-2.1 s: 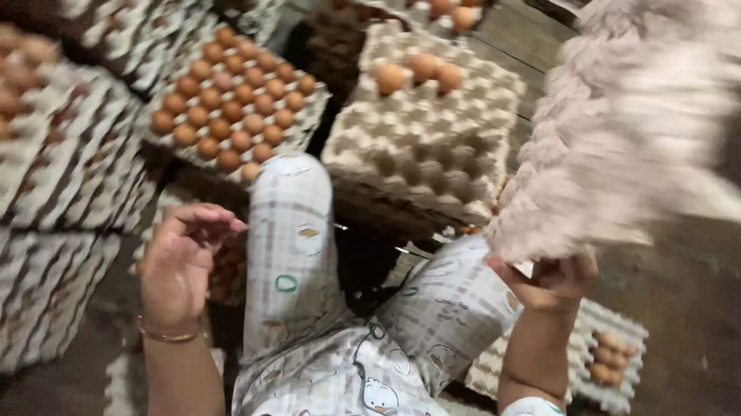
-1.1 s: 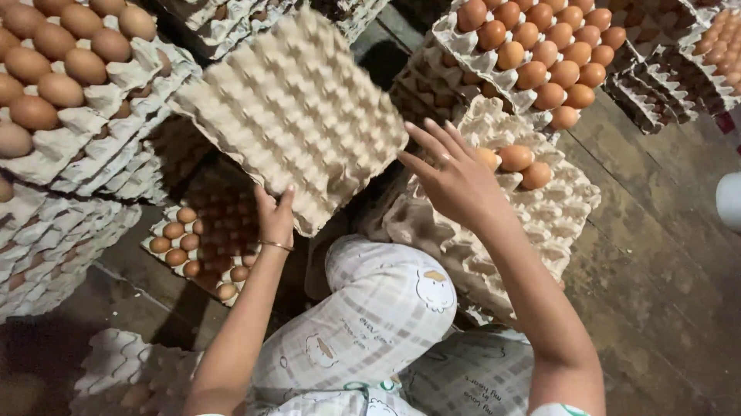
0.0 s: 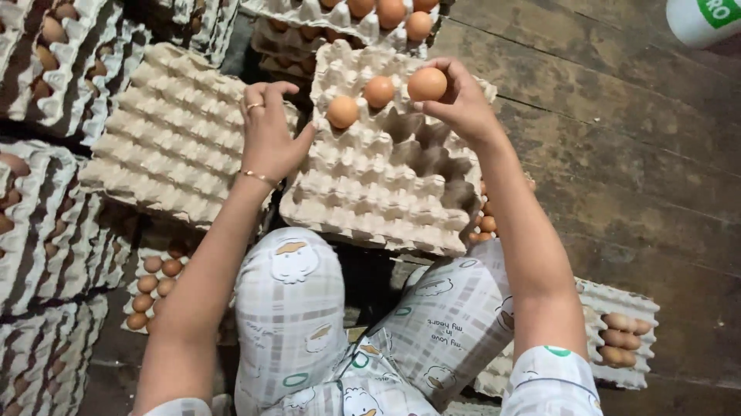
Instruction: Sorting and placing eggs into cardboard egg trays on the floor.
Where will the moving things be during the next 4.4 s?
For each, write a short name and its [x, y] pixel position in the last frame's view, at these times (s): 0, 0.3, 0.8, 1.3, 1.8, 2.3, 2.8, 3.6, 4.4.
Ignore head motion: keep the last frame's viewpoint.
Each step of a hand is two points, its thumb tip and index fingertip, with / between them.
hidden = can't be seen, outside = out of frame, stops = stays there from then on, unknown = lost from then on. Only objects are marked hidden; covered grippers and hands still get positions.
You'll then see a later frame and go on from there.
brown egg: [427, 84] [447, 96] [467, 115] [462, 112] [458, 111] [450, 112] [436, 111] [437, 100] [429, 102]
left hand: [307, 126]/[290, 90] [246, 114]/[222, 100] [229, 145]/[195, 123] [223, 146]/[186, 119] [224, 144]/[184, 118] [298, 87]/[283, 58] [390, 101]/[394, 72] [394, 70]/[396, 79] [403, 79]/[402, 91]
right hand: [423, 109]/[424, 68] [434, 98]/[438, 76] [455, 105]/[456, 97] [454, 102]/[455, 94] [449, 104]/[450, 95] [439, 121]/[446, 95] [436, 132]/[443, 97] [432, 116]/[444, 74] [431, 104]/[430, 79]

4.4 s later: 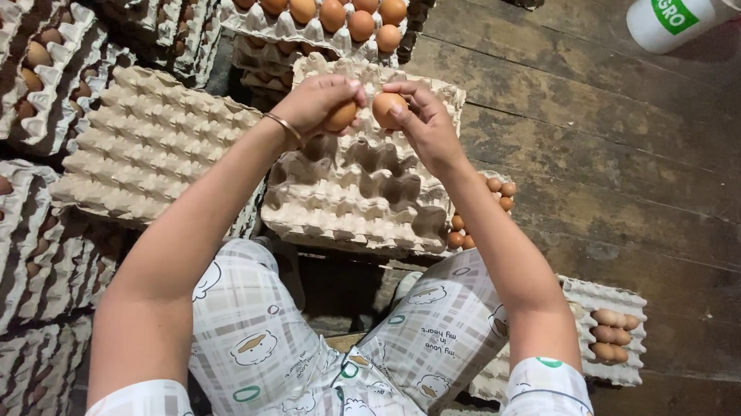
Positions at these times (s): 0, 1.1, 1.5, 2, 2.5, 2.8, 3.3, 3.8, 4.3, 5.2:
brown egg: [389, 109] [153, 162] [156, 184] [160, 182] [160, 182] [160, 182] [156, 181] [160, 180] [151, 178] [139, 200]
brown egg: [340, 113] hidden hidden [122, 183] [136, 199] [146, 205] [145, 213] stops
brown egg with a smudge: [313, 114] [313, 114] [313, 114] [313, 114] [313, 114] [313, 114] [313, 114] [313, 114] [313, 114] [334, 131]
left hand: [359, 87]/[360, 99] [157, 179]/[143, 150] [151, 202]/[147, 174] [141, 193]/[131, 164] [146, 217]/[136, 192] [158, 223]/[142, 196] [150, 186]/[131, 170] [152, 183]/[147, 171] [144, 178]/[134, 154] [321, 160]/[307, 108]
right hand: [389, 110]/[386, 86] [351, 181]/[350, 156] [350, 182]/[348, 153] [350, 182]/[349, 153] [351, 181]/[348, 155] [351, 181]/[348, 154] [351, 179]/[347, 149] [350, 177]/[343, 145] [317, 114]/[325, 95] [325, 163]/[324, 109]

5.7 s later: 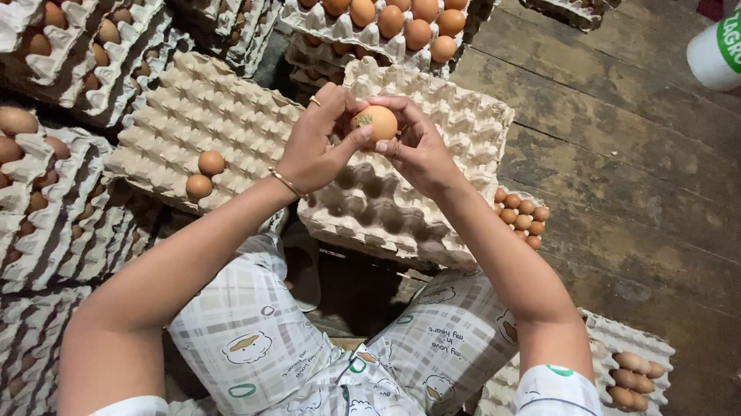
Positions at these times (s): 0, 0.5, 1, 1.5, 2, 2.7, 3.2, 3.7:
pale cardboard egg tray: [408, 159] [408, 159] [408, 159] [408, 159] [408, 159] [408, 159] [405, 138] [419, 139]
brown egg with a smudge: [375, 125] [349, 144] [342, 130] [343, 135] [338, 133] [235, 150] [235, 166] hidden
left hand: [374, 129]/[364, 111] [334, 114]/[331, 127] [325, 124]/[331, 111] [323, 118]/[328, 120] [317, 123]/[321, 116] [235, 162]/[240, 138] [231, 174]/[240, 157] [247, 170]/[256, 147]
right hand: [373, 143]/[373, 97] [349, 155]/[348, 114] [344, 145]/[344, 117] [350, 142]/[350, 121] [340, 149]/[340, 118] [342, 162]/[332, 147] [357, 236]/[332, 175] [387, 229]/[366, 198]

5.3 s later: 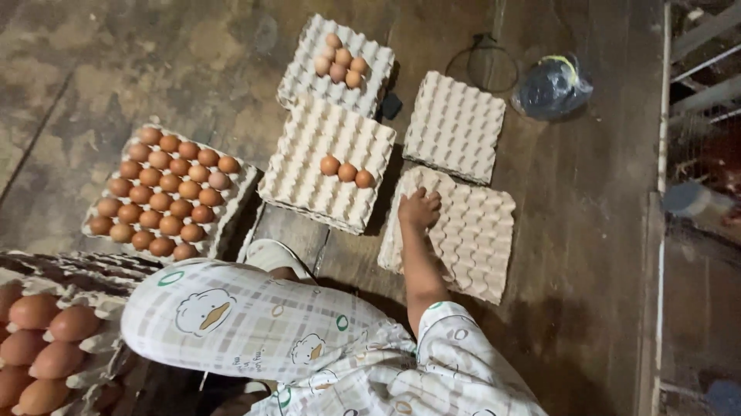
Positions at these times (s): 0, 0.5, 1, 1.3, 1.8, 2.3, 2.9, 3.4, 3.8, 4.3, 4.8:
pale cardboard egg tray: [449, 233] [399, 249] stops
left hand: [16, 289]/[28, 311] outside outside outside outside outside outside outside outside outside outside
right hand: [403, 195]/[423, 193] [328, 188]/[349, 160] outside outside outside outside outside outside outside outside [337, 250]/[337, 241]

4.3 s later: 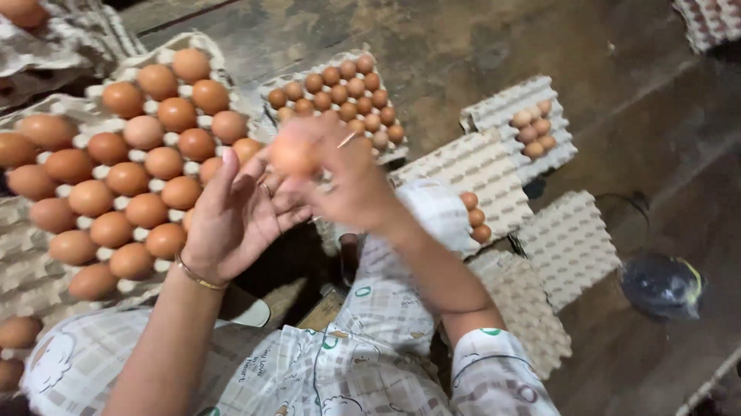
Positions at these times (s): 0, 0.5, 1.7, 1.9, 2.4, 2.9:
pale cardboard egg tray: [515, 312] [515, 312] [581, 275] [453, 155] [345, 119] [347, 111]
large brown egg: [296, 153] [318, 174] [354, 181] [301, 190] [243, 171] [232, 165]
left hand: [231, 156]/[285, 148] [249, 140]/[268, 131] [302, 151]/[324, 133] [266, 163]/[291, 160] [222, 144]/[247, 137] [207, 154]/[240, 124]
right hand: [288, 181]/[293, 134] [436, 261]/[432, 253] [505, 295]/[501, 290] [470, 229]/[467, 229] [423, 115]/[432, 99] [333, 153]/[344, 133]

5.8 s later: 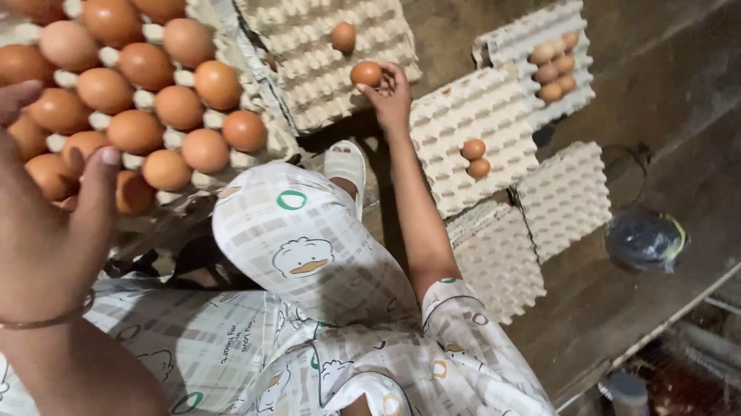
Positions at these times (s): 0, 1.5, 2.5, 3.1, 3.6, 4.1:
brown egg: [366, 74] hidden hidden [274, 21] stops
orange-brown egg: [217, 84] [218, 73] [306, 35] [334, 5] outside [257, 44]
right hand: [362, 89]/[380, 65] [230, 71]/[240, 28] [314, 53]/[308, 18] [331, 42]/outside [340, 43]/[331, 1] [160, 135]/[136, 88]

